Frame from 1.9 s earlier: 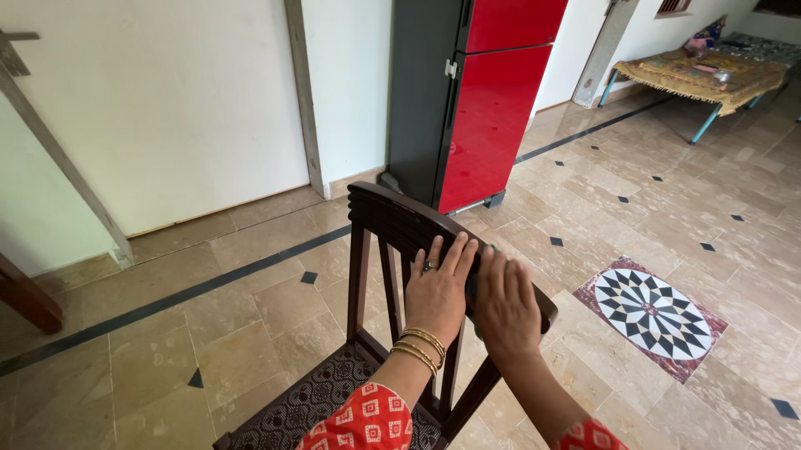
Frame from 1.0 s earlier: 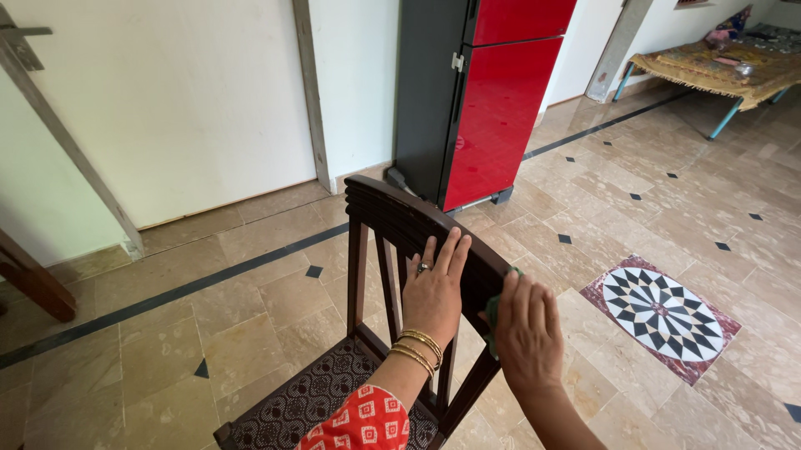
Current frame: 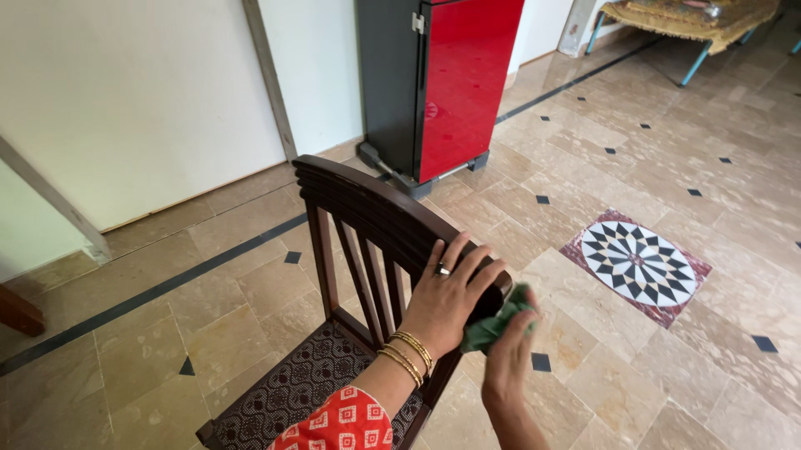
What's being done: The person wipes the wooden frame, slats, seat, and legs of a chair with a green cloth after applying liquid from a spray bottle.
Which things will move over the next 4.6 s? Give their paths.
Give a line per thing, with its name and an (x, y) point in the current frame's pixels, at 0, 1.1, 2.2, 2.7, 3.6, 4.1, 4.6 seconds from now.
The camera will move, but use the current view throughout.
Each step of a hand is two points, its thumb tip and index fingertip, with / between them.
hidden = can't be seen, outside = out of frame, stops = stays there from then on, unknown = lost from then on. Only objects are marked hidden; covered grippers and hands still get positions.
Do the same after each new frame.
green cloth: (498, 321) (507, 306) (494, 335) (494, 326) (491, 348) (493, 350) (486, 349)
left hand: (468, 314)/(502, 261) (492, 313)/(518, 255) (483, 302)/(518, 268) (502, 320)/(514, 270) (491, 315)/(514, 276) (485, 327)/(511, 276) (482, 325)/(509, 275)
right hand: (533, 312)/(524, 289) (533, 259)/(498, 269) (517, 308)/(506, 301) (506, 326)/(508, 310) (499, 343)/(504, 327) (500, 344)/(503, 332) (492, 348)/(499, 340)

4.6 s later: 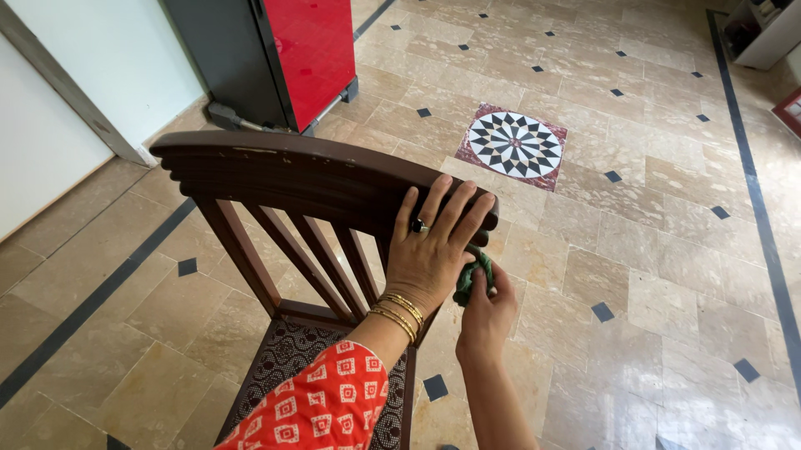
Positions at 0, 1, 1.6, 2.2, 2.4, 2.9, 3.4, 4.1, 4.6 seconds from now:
green cloth: (472, 275) (474, 281) (451, 307) (465, 294) (451, 310) (466, 288) (439, 315) (428, 308) (427, 290)
left hand: (470, 256)/(489, 196) (477, 261)/(496, 198) (477, 264)/(496, 202) (478, 261)/(499, 205) (477, 259)/(499, 202) (481, 265)/(499, 210) (476, 256)/(489, 211) (405, 269)/(430, 264) (390, 264)/(427, 270)
right hand: (479, 272)/(479, 261) (483, 274)/(477, 264) (458, 300)/(458, 285) (445, 302)/(460, 290) (439, 318)/(447, 308) (447, 294)/(465, 280) (439, 315)/(450, 303) (422, 313)/(448, 293) (419, 297)/(448, 290)

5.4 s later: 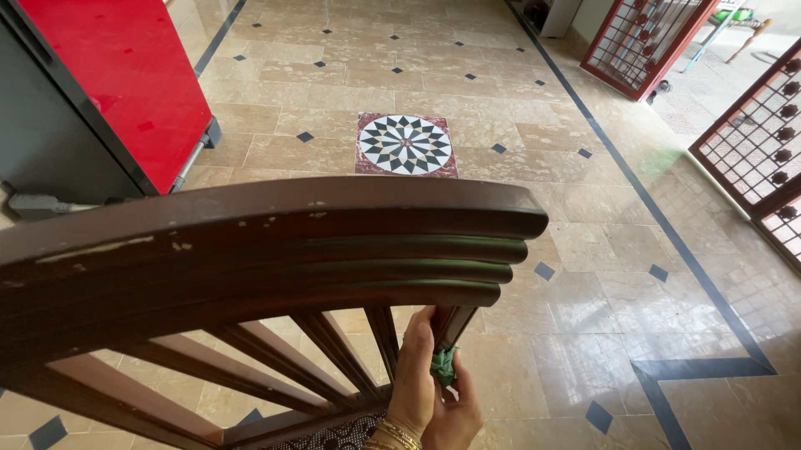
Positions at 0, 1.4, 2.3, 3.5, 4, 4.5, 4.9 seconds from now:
green cloth: (443, 364) (444, 361) (453, 357) (428, 378) (436, 362) (422, 313) (433, 321)
left hand: (421, 325)/(441, 305) (418, 332)/(423, 288) (413, 352)/(416, 303) (401, 373)/(404, 340) (385, 378)/(406, 351) (361, 363)/(388, 333) (349, 367)/(390, 348)
right hand: (432, 374)/(458, 350) (437, 367)/(440, 348) (445, 368)/(455, 340) (418, 383)/(423, 361) (434, 367)/(459, 347) (407, 339)/(401, 308) (442, 332)/(407, 307)

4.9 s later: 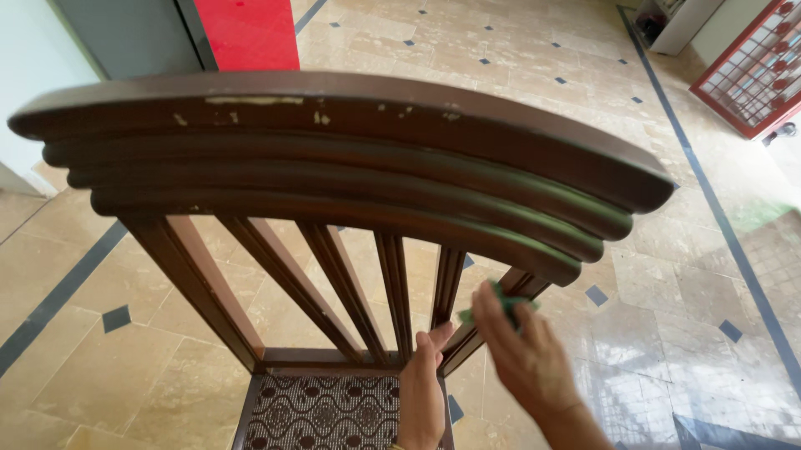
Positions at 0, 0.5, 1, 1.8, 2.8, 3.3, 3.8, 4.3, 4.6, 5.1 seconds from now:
green cloth: (501, 306) (473, 349) (470, 324) (462, 350) (449, 313) (456, 291) (441, 365) (474, 309) (466, 358) (484, 298)
left hand: (416, 334)/(448, 325) (404, 364)/(423, 362) (412, 359)/(427, 350) (415, 362)/(433, 349) (417, 336)/(452, 314) (438, 316)/(433, 267) (456, 363)/(427, 347) (490, 348)/(434, 272) (475, 369)/(434, 337) (458, 333)/(446, 272)
right hand: (507, 319)/(477, 288) (467, 375)/(456, 342) (479, 353)/(467, 329) (460, 382)/(453, 356) (459, 330)/(452, 309) (458, 307)/(468, 286) (451, 369)/(458, 354) (477, 317)/(494, 295) (466, 368)/(477, 355) (485, 314)/(506, 292)

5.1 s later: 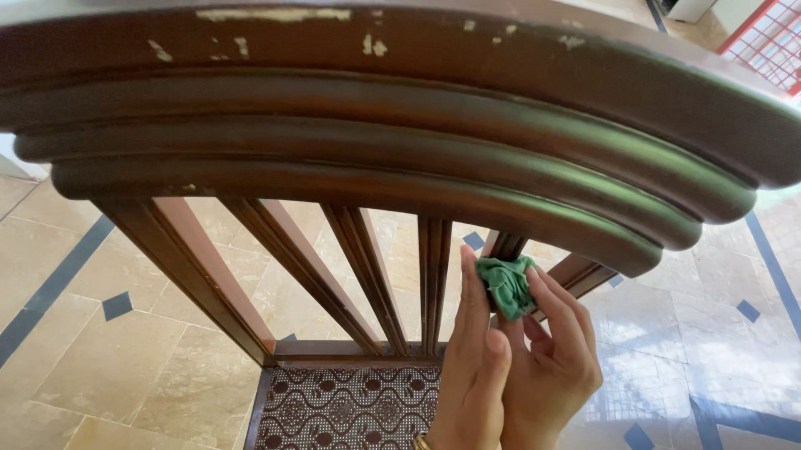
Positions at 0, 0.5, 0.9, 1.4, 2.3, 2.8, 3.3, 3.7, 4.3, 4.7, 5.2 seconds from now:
green cloth: (506, 285) (471, 333) (485, 295) (463, 310) (431, 234) (440, 352) (426, 338) (438, 357) (422, 357) (390, 353) (445, 381)
left hand: (485, 329)/(463, 258) (463, 334)/(444, 318) (467, 327)/(449, 274) (405, 342)/(396, 288) (364, 252)/(417, 223) (388, 331)/(413, 279) (373, 331)/(418, 312) (371, 340)/(412, 308) (394, 395)/(385, 359) (375, 379)/(373, 330) (386, 399)/(389, 351)
right hand: (507, 302)/(531, 278) (471, 344)/(484, 325) (479, 310)/(497, 291) (470, 323)/(487, 296) (454, 249)/(442, 222) (438, 370)/(436, 343) (430, 357)/(427, 339) (432, 367)/(445, 350) (431, 365)/(444, 341) (401, 368)/(409, 338) (442, 386)/(451, 375)

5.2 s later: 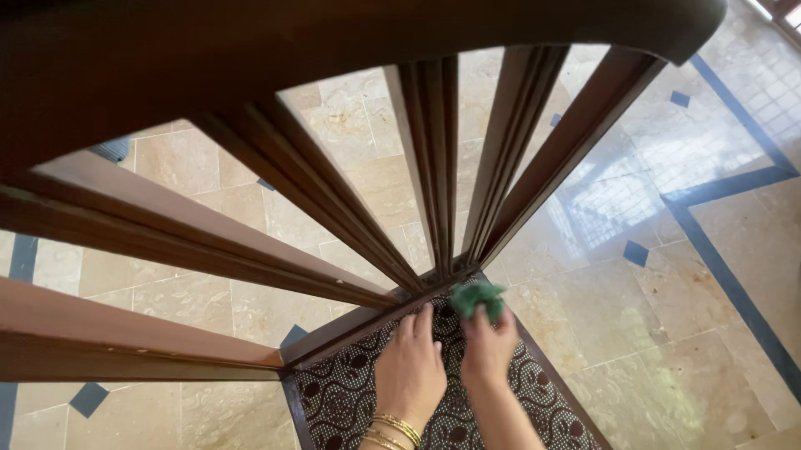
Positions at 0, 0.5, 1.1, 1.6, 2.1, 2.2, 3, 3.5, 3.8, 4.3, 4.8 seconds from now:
green cloth: (477, 300) (480, 268) (488, 306) (472, 284) (485, 295) (470, 275) (490, 291) (480, 266) (481, 266) (558, 380) (530, 323)
left hand: (439, 342)/(421, 298) (444, 353)/(436, 300) (520, 396)/(454, 313) (523, 411)/(458, 308) (521, 401)/(457, 302) (521, 402)/(458, 301) (520, 404)/(461, 300) (522, 396)/(462, 296) (524, 398)/(464, 295) (562, 438)/(490, 319) outside/(523, 351)
right hand: (478, 306)/(479, 292) (473, 276)/(473, 265) (502, 316)/(495, 292) (473, 290)/(481, 276) (484, 301)/(493, 294) (468, 273)/(481, 264) (483, 266)/(485, 273) (467, 272)/(489, 260) (469, 265)/(483, 258) (541, 373)/(553, 358) (532, 326)/(530, 320)

